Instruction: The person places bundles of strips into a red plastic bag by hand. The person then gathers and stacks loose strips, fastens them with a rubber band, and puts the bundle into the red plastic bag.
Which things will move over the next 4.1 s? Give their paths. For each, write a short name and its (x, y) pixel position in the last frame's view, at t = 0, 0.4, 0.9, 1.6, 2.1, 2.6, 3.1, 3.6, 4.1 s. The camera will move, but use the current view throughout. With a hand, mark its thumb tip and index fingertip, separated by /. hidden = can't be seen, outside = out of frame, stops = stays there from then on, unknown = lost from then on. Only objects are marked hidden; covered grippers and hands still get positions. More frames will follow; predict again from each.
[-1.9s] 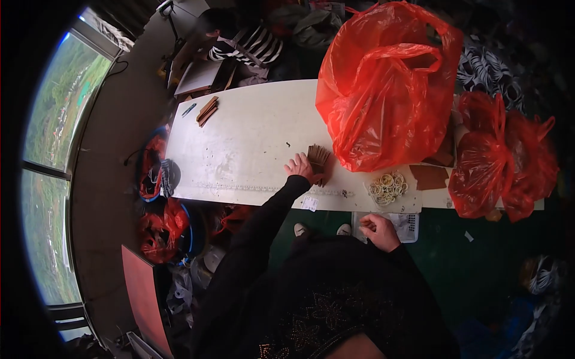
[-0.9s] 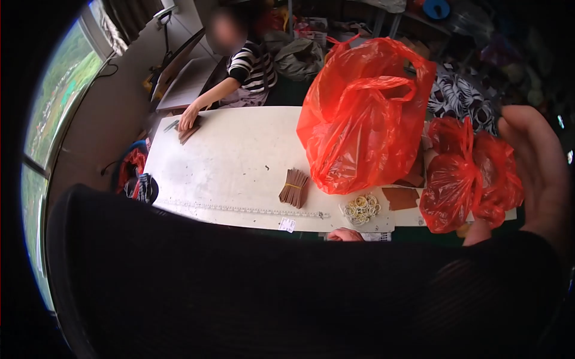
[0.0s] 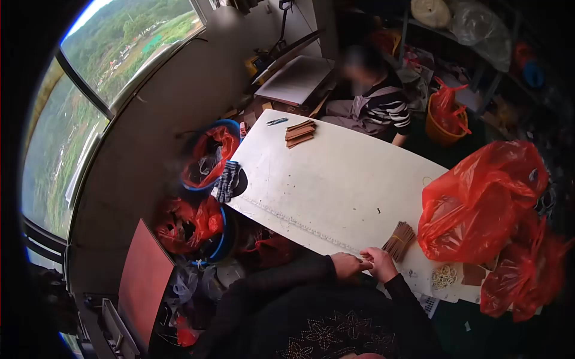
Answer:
stack of brown strips: (300, 134) (300, 134) (305, 129) (309, 169) (318, 202) (316, 204) (309, 204) (288, 182) (268, 181)
left hand: (355, 280)/(367, 267) (326, 216)/(330, 198) (306, 136)/(300, 114) (311, 173)/(305, 156) (312, 208)/(308, 190) (311, 200)/(313, 192) (289, 193)/(291, 186) (281, 191)/(282, 185) (265, 192)/(264, 183)
right hand: (363, 264)/(363, 258) (359, 235)/(358, 228) (340, 218)/(341, 214) (315, 194)/(316, 191) (339, 213)/(339, 208) (326, 212)/(319, 201) (320, 210)/(310, 196) (317, 214)/(311, 204) (288, 194)/(293, 183)

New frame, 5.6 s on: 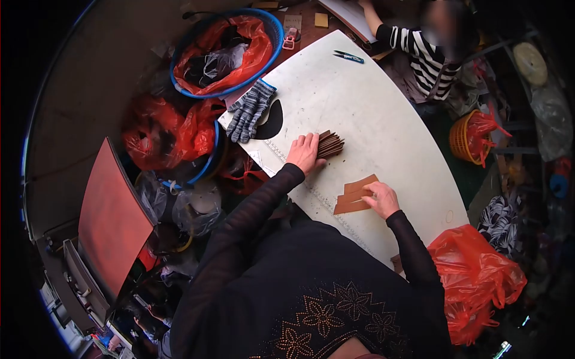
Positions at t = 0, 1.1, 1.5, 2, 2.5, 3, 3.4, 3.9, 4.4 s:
stack of brown strips: (326, 145) (327, 148) (328, 149) (328, 150) (333, 155) (340, 166) (346, 169) (343, 175) (340, 176)
left hand: (320, 159)/(318, 135) (317, 161)/(317, 142) (317, 162)/(317, 144) (322, 162)/(319, 146) (321, 165)/(321, 148) (333, 171)/(326, 156) (342, 184)/(338, 160) (335, 181)/(344, 160) (334, 166)/(333, 150)
right hand: (367, 196)/(368, 186) (366, 204)/(366, 195) (368, 193)/(366, 188) (335, 165)/(333, 160) (355, 184)/(355, 180) (338, 180)/(337, 172) (341, 191)/(343, 183) (346, 184)/(351, 164) (338, 183)/(348, 160)

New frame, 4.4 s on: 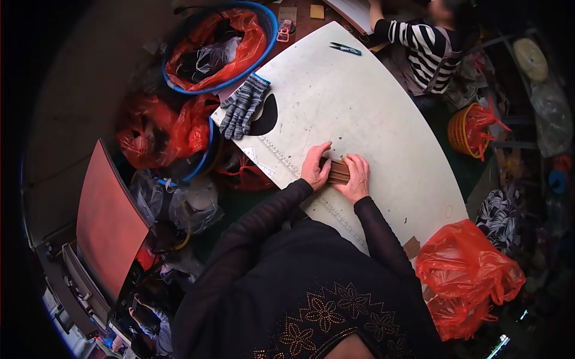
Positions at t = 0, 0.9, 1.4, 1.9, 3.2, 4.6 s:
stack of brown strips: (338, 172) (343, 165) (349, 162) (366, 195) (408, 269) (397, 248)
left hand: (331, 162)/(330, 145) (327, 157)/(320, 136) (333, 173)/(326, 151) (365, 203)/(368, 190) (410, 270)/(410, 257) (400, 251)/(400, 241)
right hand: (336, 179)/(345, 155) (337, 176)/(351, 156) (341, 172)/(357, 162) (354, 212)/(361, 200) (424, 269)/(428, 262) (429, 286)/(437, 285)

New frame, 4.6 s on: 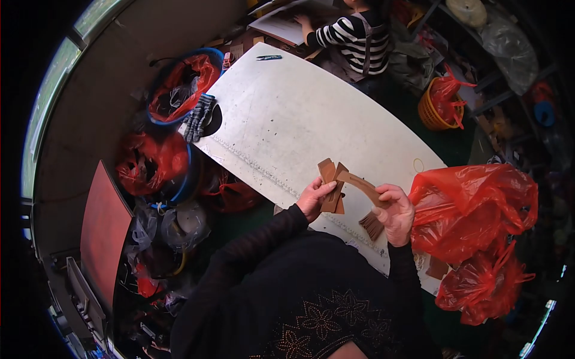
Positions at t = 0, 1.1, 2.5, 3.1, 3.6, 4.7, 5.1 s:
stack of brown strips: (332, 186) (343, 196) (324, 177) (326, 173) (322, 173) (323, 188) (322, 173)
left hand: (333, 185)/(335, 180) (341, 196)/(346, 185) (323, 181)/(329, 168) (321, 180)/(329, 163) (319, 179)/(326, 162) (328, 188)/(335, 186) (326, 171)/(329, 168)
right hand: (374, 206)/(381, 199) (356, 194)/(354, 182) (352, 197)/(345, 191) (348, 198)/(341, 193) (364, 187)/(358, 182) (363, 164)/(358, 156) (357, 163)/(353, 152)

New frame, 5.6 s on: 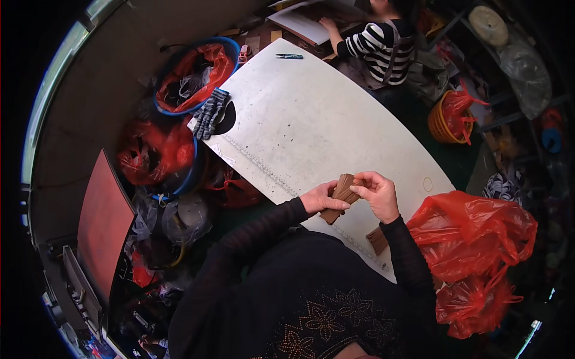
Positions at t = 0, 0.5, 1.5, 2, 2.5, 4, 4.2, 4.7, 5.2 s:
stack of brown strips: (341, 198) (346, 183) (336, 174) (342, 164) (328, 159) (367, 223) (346, 227) (327, 220) (307, 221)
rubber band: (428, 184) (428, 184) (428, 184) (428, 184) (428, 184) hidden (393, 198) hidden hidden
left hand: (346, 204)/(349, 190) (340, 198)/(343, 179) (340, 177)/(336, 151) (334, 169)/(328, 150) (333, 160)/(334, 164) (366, 233)/(374, 218) (354, 230)/(350, 218) (336, 230)/(330, 217) (315, 232)/(311, 223)
right hand: (355, 190)/(355, 177) (350, 195)/(364, 170) (334, 184)/(343, 164) (333, 176)/(347, 169) (396, 177)/(404, 175) (389, 200)/(378, 189) (387, 203)/(378, 188) (336, 208)/(326, 193) (302, 226)/(291, 213)

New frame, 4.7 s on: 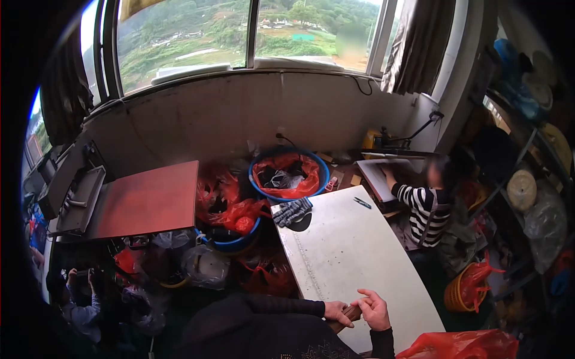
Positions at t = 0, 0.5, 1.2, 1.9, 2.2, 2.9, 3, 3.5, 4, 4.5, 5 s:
banded bundle of brown strips: (376, 353) (376, 353) (376, 353) (376, 353) (376, 353) (389, 355) (388, 357) (384, 356) (391, 358) stops
stack of brown strips: (346, 318) (306, 305) (335, 238) (419, 284) (424, 322) (436, 343) (436, 343) (432, 348) outside outside outside
rubber band: hidden hidden (335, 299) (364, 330) hidden hidden hidden hidden hidden hidden hidden
large red plastic bag: (463, 346) (463, 346) (463, 346) (463, 346) (463, 346) (463, 346) (463, 346) (463, 346) (463, 346) outside outside
left hand: (351, 325)/(347, 319) (337, 318)/(333, 315) (327, 284)/(330, 289) (348, 328)/(366, 317) (347, 338)/(367, 333) (366, 344)/(386, 327) (367, 345)/(386, 325) (372, 347)/(378, 329) outside/(389, 338) outside/(395, 343) (360, 351)/(388, 336)
right hand: (363, 303)/(361, 293) (341, 301)/(337, 292) (344, 318)/(339, 316) (351, 330)/(378, 319) (341, 342)/(366, 333) (376, 355)/(394, 347) outside/(393, 355) outside outside outside outside

